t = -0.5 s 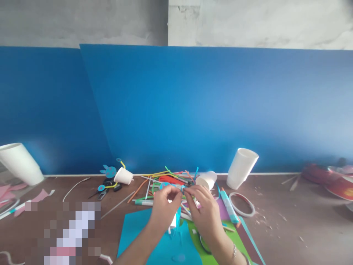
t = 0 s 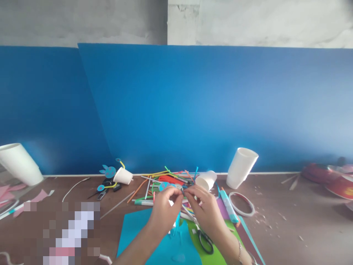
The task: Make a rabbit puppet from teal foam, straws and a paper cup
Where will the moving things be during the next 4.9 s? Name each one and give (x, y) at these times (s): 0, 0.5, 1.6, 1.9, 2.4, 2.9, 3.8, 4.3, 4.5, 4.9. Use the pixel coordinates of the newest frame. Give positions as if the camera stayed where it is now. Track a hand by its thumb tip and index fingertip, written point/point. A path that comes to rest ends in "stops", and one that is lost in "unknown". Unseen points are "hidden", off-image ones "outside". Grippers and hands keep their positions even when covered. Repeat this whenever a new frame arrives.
paper cup puppet with teal face and straw arms: (173, 225) (173, 225) (173, 225) (173, 225) (173, 225) (173, 225) (173, 225) (172, 212) stops
small teal foam circle: (183, 190) (182, 190) (182, 190) (181, 192) (184, 190) (186, 192) (187, 187) (176, 185) (170, 188) (168, 189)
left hand: (181, 195)/(184, 199) (182, 195)/(185, 199) (183, 192)/(180, 197) (180, 193)/(177, 194) (183, 190)/(180, 196) (179, 189)/(177, 188) (154, 189)/(146, 197) (171, 195)/(167, 194) stops
right hand: (186, 192)/(181, 196) (186, 192)/(181, 197) (194, 189)/(193, 195) (189, 194)/(186, 191) (186, 193)/(188, 198) (187, 194)/(189, 199) (187, 188)/(191, 194) (179, 187)/(177, 192) (174, 185)/(172, 189) (171, 186)/(170, 191)

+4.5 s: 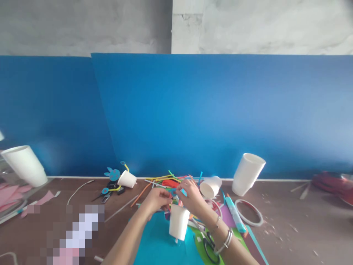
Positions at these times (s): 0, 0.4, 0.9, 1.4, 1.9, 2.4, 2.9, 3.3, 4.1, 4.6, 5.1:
paper cup puppet with teal face and straw arms: (179, 219) (178, 220) (179, 219) (179, 217) (180, 219) (174, 215) (170, 217) (168, 217) (169, 224) stops
small teal foam circle: (174, 193) (172, 194) (171, 192) (168, 192) (166, 193) (163, 193) (159, 195) (159, 192) (159, 194) stops
left hand: (176, 202)/(171, 199) (176, 203)/(171, 200) (177, 194)/(171, 201) (172, 195)/(169, 200) (175, 200)/(169, 204) (176, 194)/(172, 194) (173, 200)/(168, 199) (169, 192)/(163, 189) (183, 194)/(177, 208) (186, 192)/(184, 203) (180, 192)/(173, 197)
right hand: (178, 190)/(176, 195) (175, 191)/(174, 196) (175, 190)/(173, 194) (191, 202)/(199, 215) (190, 201)/(191, 210) (186, 199)/(186, 203) outside outside/(179, 259) (189, 203)/(186, 205) (189, 201)/(186, 205) (213, 218)/(208, 219)

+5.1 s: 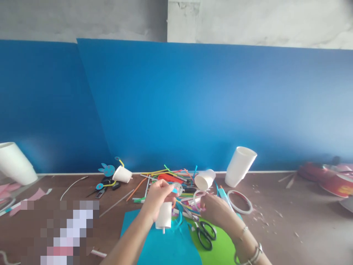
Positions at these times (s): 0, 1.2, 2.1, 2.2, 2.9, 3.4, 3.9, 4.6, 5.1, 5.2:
teal foam rabbit ear: (176, 189) (180, 186) (184, 192) (183, 193) (173, 192) (172, 188) (175, 200) (175, 202) (177, 204) (176, 204)
thin white double-sided tape roll: (202, 199) (186, 186) (186, 187) (184, 189) (195, 195) (204, 201) stops
left hand: (176, 185)/(169, 190) (182, 192)/(184, 189) (183, 193)/(184, 197) (183, 193)/(185, 198) (176, 181)/(182, 185) (174, 183)/(178, 182) (181, 191)/(189, 184) (181, 193)/(190, 187) (185, 197)/(193, 193) (185, 197)/(194, 193)
right hand: (207, 208)/(202, 209) (188, 195)/(186, 197) (187, 194)/(184, 199) (186, 193)/(184, 200) (186, 185)/(185, 190) (184, 194)/(183, 199) (180, 202)/(181, 208) (182, 205)/(183, 212) stops

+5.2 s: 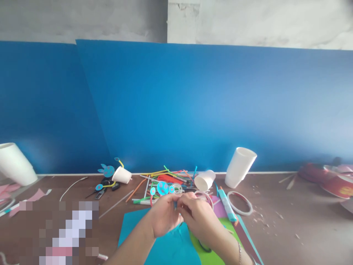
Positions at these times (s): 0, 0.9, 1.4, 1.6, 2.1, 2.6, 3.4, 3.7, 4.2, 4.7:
paper cup puppet with teal face and straw arms: (163, 194) (163, 194) (163, 194) (163, 194) (163, 194) (163, 194) (163, 194) (163, 194) (163, 194) (163, 211)
teal foam rabbit ear: (175, 205) (177, 206) (184, 196) (182, 195) (180, 190) (183, 190) (182, 190) (179, 189) (182, 194) (190, 190)
left hand: (185, 198)/(194, 194) (184, 195)/(192, 187) (184, 193)/(184, 195) (185, 193)/(181, 199) (181, 190)/(177, 194) (183, 190)/(182, 196) (183, 190)/(183, 197) (180, 186)/(178, 192) (181, 194)/(179, 202) (164, 193)/(155, 202)
right hand: (183, 208)/(181, 213) (181, 210)/(180, 211) (181, 203)/(187, 208) (179, 200)/(184, 205) (183, 194)/(185, 197) (185, 194)/(184, 202) (186, 196)/(184, 204) (191, 195)/(190, 203) (187, 197)/(182, 197) (191, 191)/(189, 192)

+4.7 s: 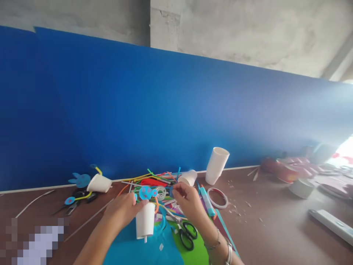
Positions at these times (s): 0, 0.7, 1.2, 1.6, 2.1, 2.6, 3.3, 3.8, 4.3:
paper cup puppet with teal face and straw arms: (145, 217) (147, 212) (160, 217) (160, 217) (160, 217) (160, 216) (162, 217) (162, 218) hidden
small teal foam circle: (134, 197) (145, 186) (159, 193) (159, 193) (160, 194) (159, 193) (160, 194) (161, 195) hidden
teal foam rabbit ear: (172, 191) (177, 184) (180, 183) (178, 184) (177, 184) (176, 183) (177, 185) (178, 186) hidden
left hand: (147, 198)/(137, 208) (154, 206)/(144, 194) (171, 222)/(157, 199) (173, 223)/(158, 200) (169, 223)/(157, 202) (164, 226)/(156, 203) (165, 228)/(157, 204) (166, 229)/(158, 205) unknown
right hand: (173, 192)/(171, 193) (177, 184)/(178, 186) (180, 181)/(181, 184) (178, 182)/(180, 185) (176, 184)/(178, 187) (176, 184)/(177, 187) (174, 188)/(175, 181) (174, 189)/(175, 180) (175, 236)/(169, 240)

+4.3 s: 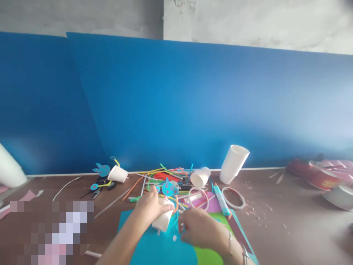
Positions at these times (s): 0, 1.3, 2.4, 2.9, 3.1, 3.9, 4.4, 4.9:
teal foam rabbit ear: hidden (171, 184) (176, 184) (180, 194) (182, 197) (183, 202) (174, 189) (174, 184)
thin white double-sided tape roll: (198, 199) (193, 191) (184, 184) (178, 188) (179, 187) (181, 185) (183, 184) (193, 194)
right hand: (189, 230)/(182, 232) (196, 197)/(192, 198) (182, 189)/(176, 195) (182, 194)/(182, 207) (182, 196)/(186, 213) (181, 197)/(183, 217) (182, 192)/(176, 191) (191, 197)/(186, 198)

